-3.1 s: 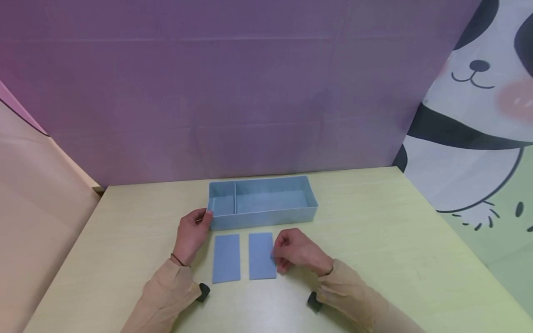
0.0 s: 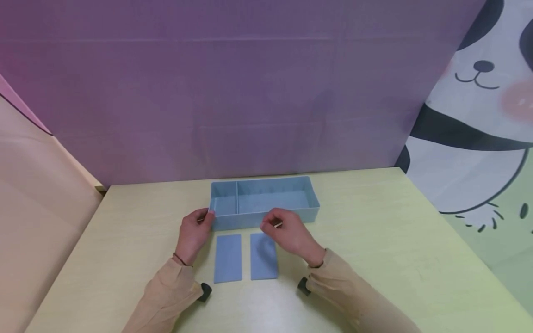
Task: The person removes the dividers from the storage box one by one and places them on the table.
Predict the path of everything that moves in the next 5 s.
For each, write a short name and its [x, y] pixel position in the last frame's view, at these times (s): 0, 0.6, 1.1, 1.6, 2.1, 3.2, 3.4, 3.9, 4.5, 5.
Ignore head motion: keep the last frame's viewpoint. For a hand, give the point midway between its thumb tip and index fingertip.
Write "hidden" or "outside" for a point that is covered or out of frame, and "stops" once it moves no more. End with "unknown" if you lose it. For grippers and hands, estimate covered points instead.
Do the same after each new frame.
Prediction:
right hand: [263, 225] [260, 220] [257, 217] [254, 213] [252, 209] [246, 205] [246, 205] [244, 202] [241, 200] [240, 200]

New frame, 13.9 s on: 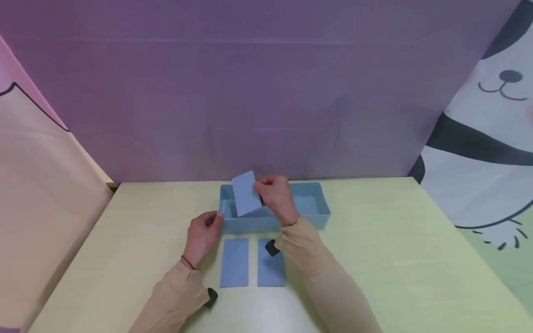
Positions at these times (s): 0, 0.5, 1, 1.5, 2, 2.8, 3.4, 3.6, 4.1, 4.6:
blue plastic divider: [247, 193] [246, 196] [247, 199] [246, 204] [250, 208] [256, 213] [263, 217] [268, 218] [274, 224] [279, 230]
right hand: [257, 188] [256, 191] [258, 194] [257, 199] [261, 202] [267, 207] [275, 211] [279, 213] [285, 218] [290, 223]

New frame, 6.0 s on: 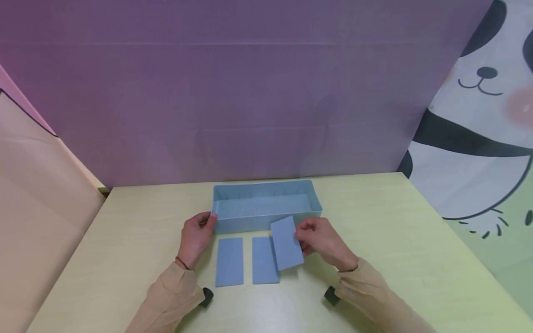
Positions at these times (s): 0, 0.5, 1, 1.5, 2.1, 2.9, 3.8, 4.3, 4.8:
blue plastic divider: [286, 243] [292, 247] [298, 251] [300, 253] [300, 256] stops
right hand: [297, 235] [302, 239] [307, 243] [310, 245] [310, 249] stops

